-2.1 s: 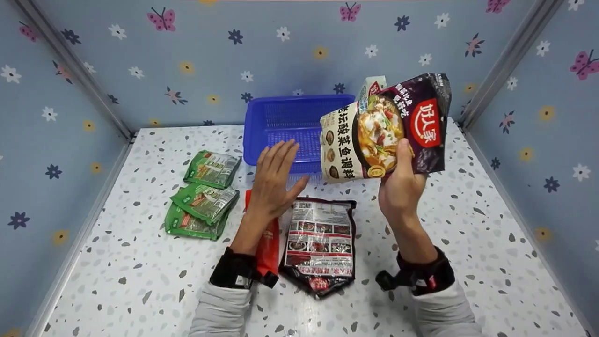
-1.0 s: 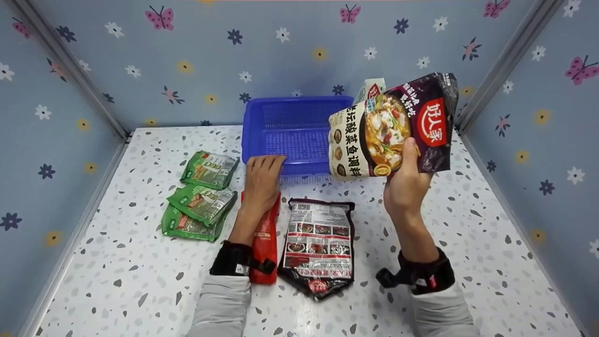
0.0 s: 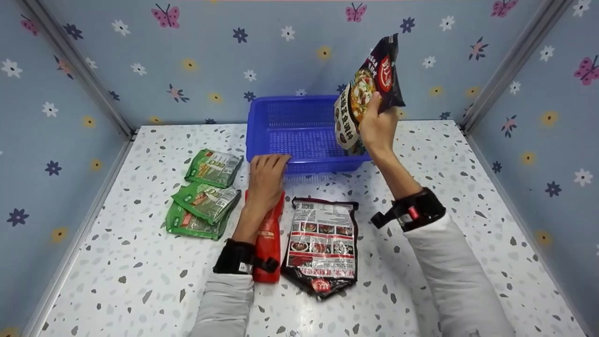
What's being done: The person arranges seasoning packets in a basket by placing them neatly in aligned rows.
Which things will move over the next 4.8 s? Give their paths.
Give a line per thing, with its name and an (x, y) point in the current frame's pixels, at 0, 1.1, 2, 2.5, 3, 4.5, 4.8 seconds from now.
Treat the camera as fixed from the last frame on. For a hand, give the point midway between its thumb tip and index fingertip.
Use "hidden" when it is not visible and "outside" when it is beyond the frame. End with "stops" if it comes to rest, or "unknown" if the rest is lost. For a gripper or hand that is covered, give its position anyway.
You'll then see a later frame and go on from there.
purple and cream seasoning packet: (367, 98) (349, 110) (348, 109) (347, 110) (348, 112) (357, 110) (357, 110)
right hand: (370, 86) (341, 108) (339, 113) (339, 112) (344, 114) (310, 198) (310, 209)

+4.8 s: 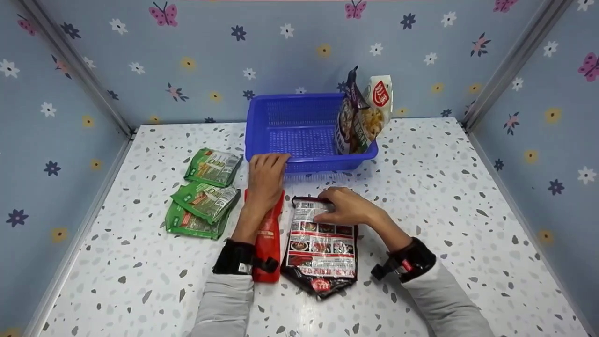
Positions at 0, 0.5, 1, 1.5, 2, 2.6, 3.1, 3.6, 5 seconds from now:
dark red and black seasoning packet: (321, 244) (322, 246) (326, 250) (328, 246) (329, 238) (322, 199) (325, 160) (334, 148) (324, 146)
left hand: (282, 155) (282, 155) (282, 155) (281, 155) (282, 155) (282, 154) (272, 160) (287, 156) (314, 153)
right hand: (310, 208) (312, 213) (323, 217) (326, 216) (330, 208) (335, 170) (349, 141) (361, 135) (353, 140)

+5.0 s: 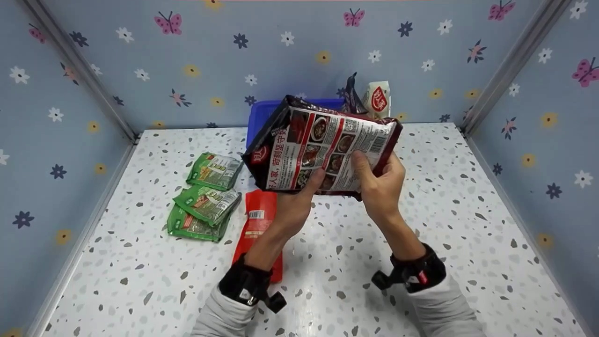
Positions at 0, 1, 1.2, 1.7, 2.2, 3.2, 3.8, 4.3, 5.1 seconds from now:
dark red and black seasoning packet: (323, 150) (314, 147) (311, 151) (329, 186) (332, 190) (360, 166) (358, 166) (357, 166) (322, 133)
left hand: (313, 156) (296, 150) (292, 150) (310, 176) (314, 183) (332, 181) (339, 187) (337, 185) (300, 153)
right hand: (351, 144) (347, 142) (356, 134) (338, 157) (338, 162) (376, 137) (376, 138) (372, 138) (355, 138)

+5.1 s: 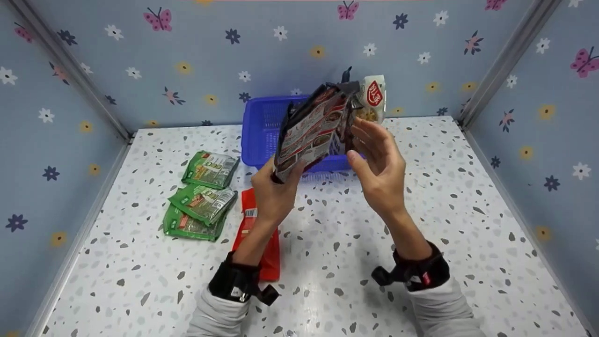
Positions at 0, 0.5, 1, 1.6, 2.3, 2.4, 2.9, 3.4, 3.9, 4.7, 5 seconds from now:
dark red and black seasoning packet: (316, 129) (323, 137) (336, 145) (336, 149) (362, 131) (371, 127) (389, 118) (386, 118) (384, 118) (363, 100) (349, 94)
left hand: (294, 150) (281, 147) (293, 155) (296, 157) (305, 162) (298, 158) (279, 151) (276, 156) stops
right hand: (349, 134) (315, 151) (329, 144) (334, 146) (359, 134) (368, 130) (387, 122) (384, 122) (381, 122) (359, 105) (343, 97)

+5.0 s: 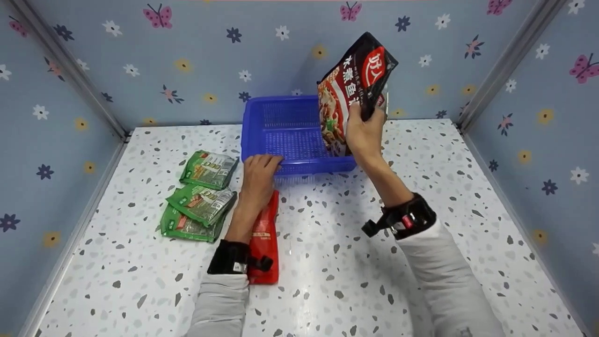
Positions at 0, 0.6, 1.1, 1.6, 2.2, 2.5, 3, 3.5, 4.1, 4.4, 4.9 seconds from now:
dark red and black seasoning packet: (352, 95) (335, 103) (330, 109) (328, 117) stops
right hand: (346, 99) (329, 99) (323, 105) (317, 121) (314, 122) (317, 123) (318, 131) (321, 133) (324, 126) (326, 127) (330, 124)

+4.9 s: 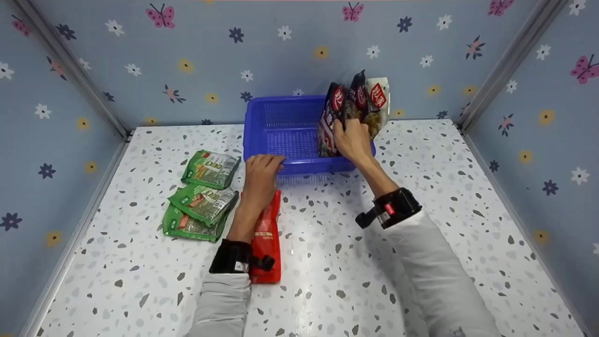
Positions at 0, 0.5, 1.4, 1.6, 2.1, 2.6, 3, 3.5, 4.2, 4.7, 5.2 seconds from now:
right hand: (332, 124) (330, 124) (330, 128) (331, 127) (328, 127) (324, 126) (326, 131) (336, 133) (332, 133) (335, 134) (338, 135)

